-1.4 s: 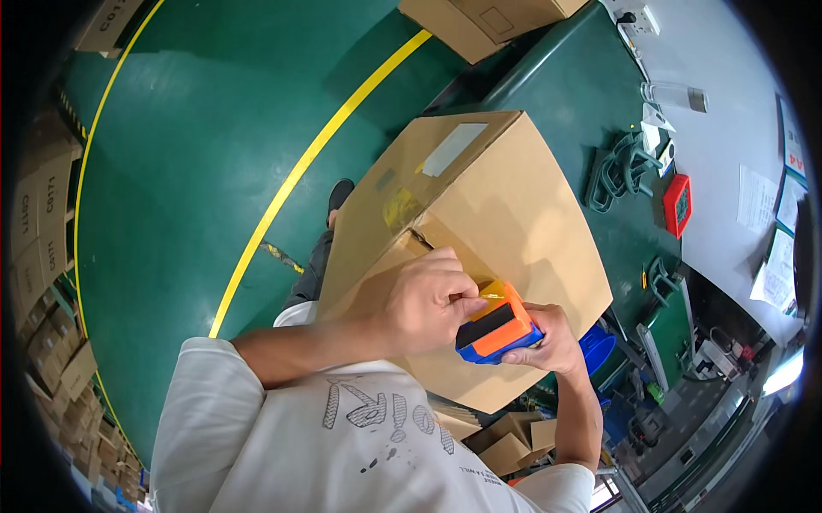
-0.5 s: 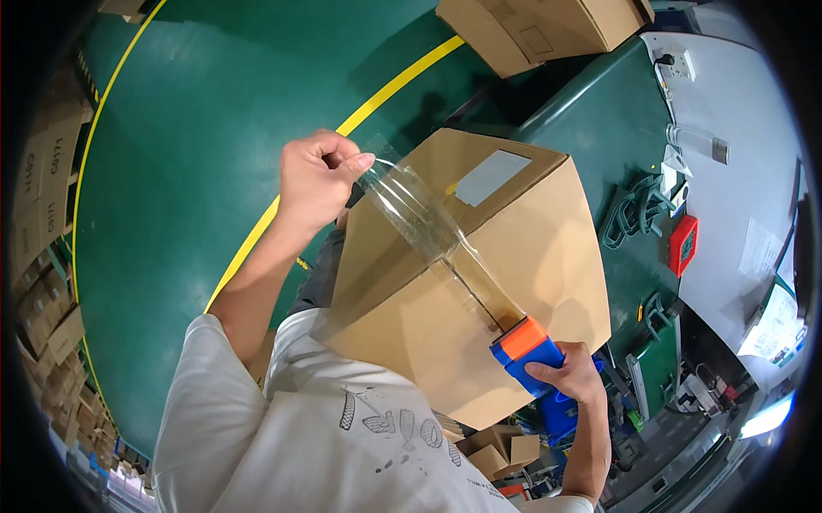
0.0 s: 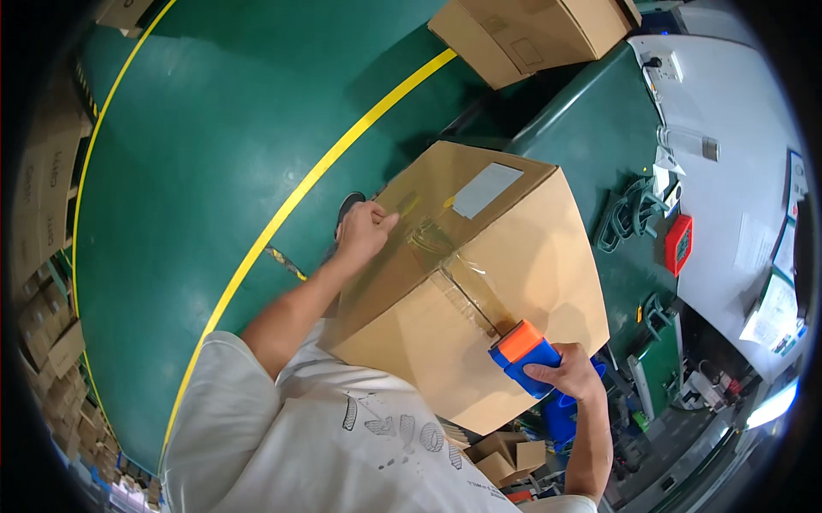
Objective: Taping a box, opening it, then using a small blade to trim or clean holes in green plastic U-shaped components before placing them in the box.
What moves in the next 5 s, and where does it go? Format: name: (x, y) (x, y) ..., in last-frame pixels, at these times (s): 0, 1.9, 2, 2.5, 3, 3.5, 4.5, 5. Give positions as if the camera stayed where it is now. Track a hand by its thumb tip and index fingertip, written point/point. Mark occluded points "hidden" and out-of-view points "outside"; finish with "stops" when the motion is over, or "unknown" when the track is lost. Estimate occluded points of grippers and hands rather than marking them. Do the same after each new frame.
large cardboard box: (473, 280) (489, 309) (487, 311) (482, 292) (480, 276) (461, 284) (499, 337) (502, 333)
orange and blue tape dispenser: (527, 358) (523, 356) (527, 355) (573, 170) (584, 169) stops
left hand: (395, 218)/(381, 216) (415, 212)/(397, 194) (415, 216)/(397, 196) (431, 253)/(418, 218) (448, 262)/(423, 225) (414, 251)/(395, 228) (354, 173)/(349, 179) (494, 344)/(515, 287)
right hand: (526, 372)/(531, 356) (512, 349)/(514, 354) (520, 346)/(521, 354) (562, 186)/(564, 179) (595, 347)/(607, 347) (496, 384)/(517, 371) (340, 384)/(336, 377) (477, 433)/(483, 444)

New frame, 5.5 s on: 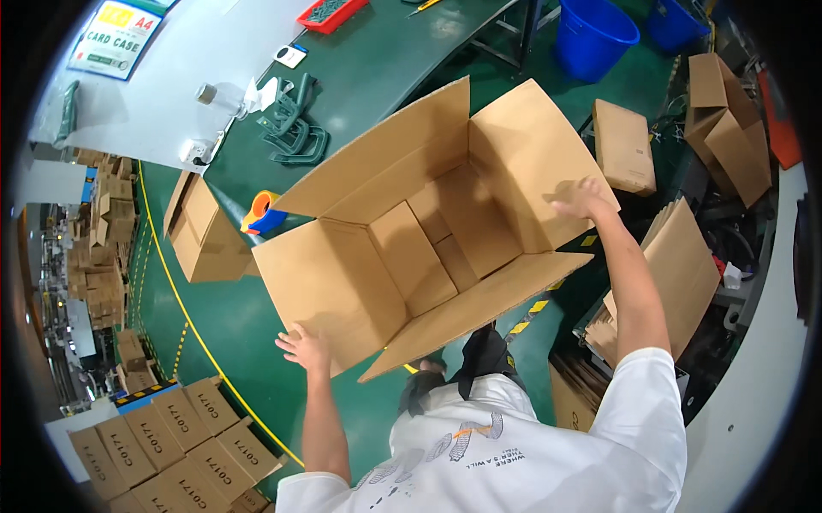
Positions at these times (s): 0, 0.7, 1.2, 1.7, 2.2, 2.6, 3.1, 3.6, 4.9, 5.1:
large cardboard box: (430, 237) (467, 278) (447, 264) (403, 275) (402, 282) (414, 282) (408, 256) (405, 249) stops
flat cardboard sheet: (674, 276) (674, 276) (674, 276) (674, 276) (674, 276) (674, 276) (674, 276) (674, 276) (389, 279) (399, 282)
left hand: (323, 332)/(291, 324) (402, 341)/(359, 329) (373, 245)/(366, 228) (359, 345)/(340, 321) (322, 351)/(288, 343) (376, 341)/(363, 339) (367, 321)/(351, 314) (480, 228)/(468, 224) (369, 373)/(368, 353) (425, 355)/(415, 357)
right hand: (553, 210)/(578, 180) (581, 282)/(569, 257) (507, 350)/(516, 335) (444, 355)/(441, 338) (485, 289)/(500, 259) (506, 280)/(496, 258) (490, 234)/(489, 222) (540, 222)/(560, 202) (480, 248)/(461, 264) (471, 244)/(449, 258)

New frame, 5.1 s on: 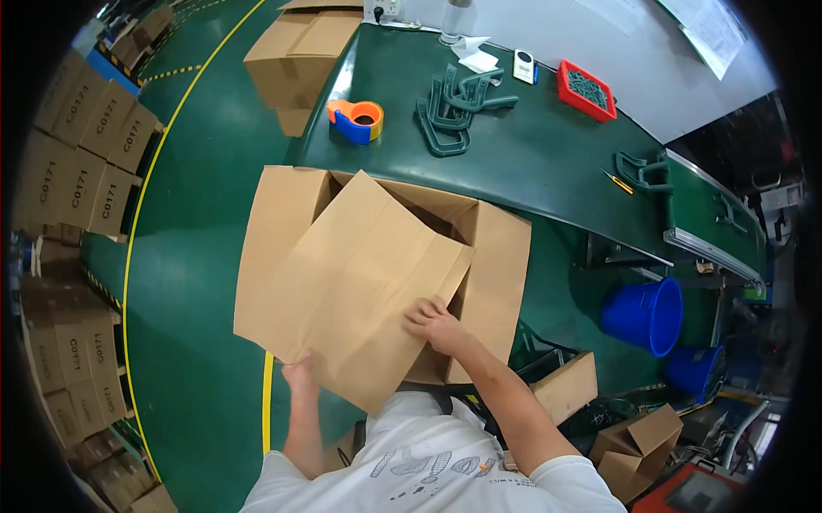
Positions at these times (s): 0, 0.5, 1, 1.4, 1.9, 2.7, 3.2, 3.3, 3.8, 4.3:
large cardboard box: (385, 276) (385, 276) (385, 276) (406, 277) (400, 274) (407, 287) (457, 251) stops
flat cardboard sheet: (360, 290) (364, 299) (384, 280) (399, 288) stops
cardboard-topped stool: (565, 387) (565, 387) (565, 387) (565, 387) (568, 385) (563, 378) (588, 345) hidden hidden hidden
left hand: (311, 351)/(303, 340) (331, 339)/(327, 335) (367, 327)/(371, 332) (455, 291)/(436, 279) (423, 316)/(412, 305) (465, 347)/(461, 347) (526, 194)/(532, 192) (524, 194)/(530, 193) (528, 194)/(534, 191) (529, 183)/(532, 180)
right hand: (429, 336)/(408, 325) (506, 376)/(504, 359) (505, 405)/(506, 392) (515, 412)/(514, 403) (537, 391)/(535, 387) (535, 379)/(532, 370) (548, 331)/(546, 333) (555, 331)/(553, 333) (566, 311)/(565, 312) (620, 211)/(624, 199)

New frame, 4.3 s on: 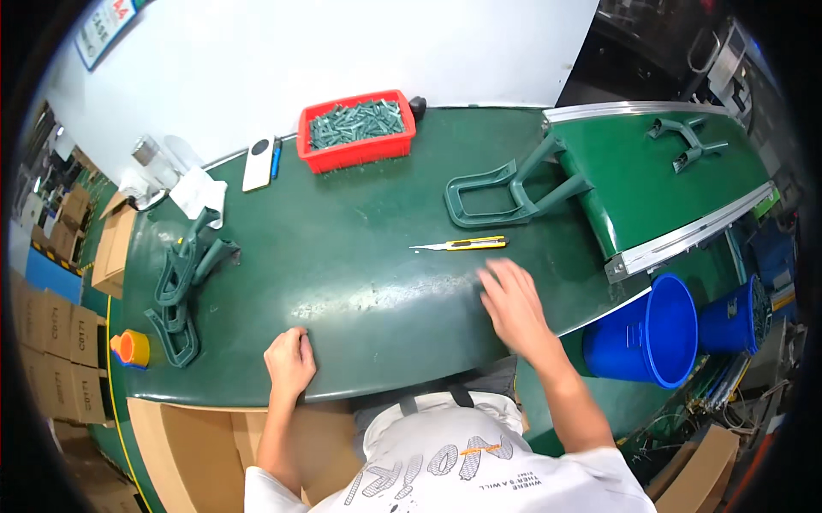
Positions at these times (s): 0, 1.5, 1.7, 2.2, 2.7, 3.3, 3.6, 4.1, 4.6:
yellow utility knife: (465, 244) (418, 297) (420, 295) (418, 281) (430, 311) (511, 219) (465, 256) (409, 319) (416, 342)
green plastic U-shaped part: (485, 196) (358, 304) (358, 311) (379, 295) (307, 296) (320, 332) (336, 331) (355, 336) (281, 310)
green plastic U-shaped part: (546, 180) (546, 180) (546, 180) (546, 180) (546, 180) (538, 192) (472, 216) (447, 217) (447, 217)
left hand: (302, 341)/(303, 337) (321, 302)/(318, 301) (338, 312)/(326, 308) (376, 330)/(362, 322) (287, 309)/(282, 308) (293, 343)/(291, 338) (305, 323)/(309, 315) (295, 331)/(305, 306) (352, 334)/(335, 320)
right hand: (490, 296)/(486, 274) (393, 307)/(397, 290) (393, 303)/(395, 292) (392, 292)/(397, 303) (402, 307)/(395, 307) (519, 223)/(521, 213) (474, 256)/(469, 236) (388, 322)/(376, 326) (415, 342)/(406, 355)

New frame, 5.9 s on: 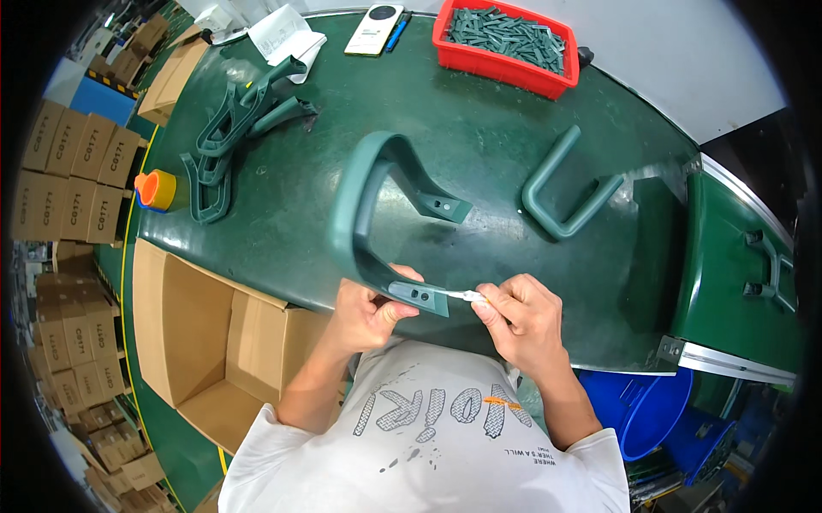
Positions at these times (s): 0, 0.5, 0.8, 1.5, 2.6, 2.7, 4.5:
yellow utility knife: (482, 299) (480, 323) (478, 322) (473, 332) (519, 271) (520, 271) (518, 298)
green plastic U-shaped part: (379, 221) (324, 223) (330, 228) (349, 229) (362, 235) (362, 237) (303, 234)
left hand: (419, 309)/(413, 283) (404, 311)/(398, 275) (407, 316)/(400, 278) (418, 322)/(415, 287) (422, 340)/(422, 303) (422, 341)/(423, 304) (374, 300)/(368, 277)
right hand: (480, 305)/(485, 293) (467, 324)/(468, 311) (464, 324)/(466, 314) (475, 317)/(467, 338) (504, 263)/(510, 253) (505, 262)/(511, 253) (513, 257)/(502, 282)

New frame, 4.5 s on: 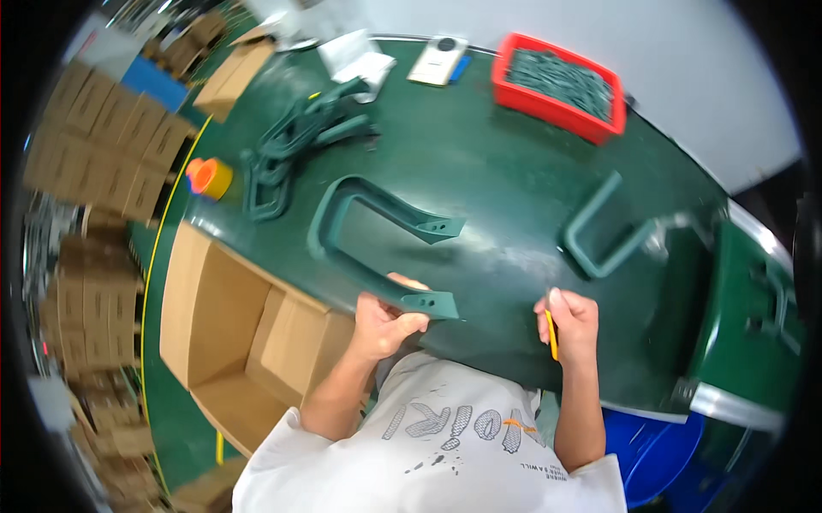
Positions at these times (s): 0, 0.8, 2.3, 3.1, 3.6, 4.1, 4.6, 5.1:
yellow utility knife: (551, 328) (548, 330) (537, 320) (541, 304) (515, 333) (544, 252) (516, 319) (527, 324)
green plastic U-shaped part: (366, 244) (293, 294) (312, 306) stops
green plastic U-shaped part: (604, 231) (604, 231) (472, 276) (491, 266) (449, 233) (465, 294) (443, 272) (415, 238)
left hand: (422, 314)/(418, 292) (312, 281)/(312, 287) (461, 261)/(464, 270) (497, 285)/(490, 293) (441, 235)/(440, 243) (445, 257)/(453, 268) (506, 314)/(504, 274) (465, 303)/(458, 275)
right hand: (551, 290)/(538, 312) (548, 284)/(539, 308) (513, 309)/(530, 286) (519, 280)/(518, 287) (494, 315)/(496, 327) (516, 239)/(532, 211) (526, 270)/(510, 282) (515, 324)/(525, 299)

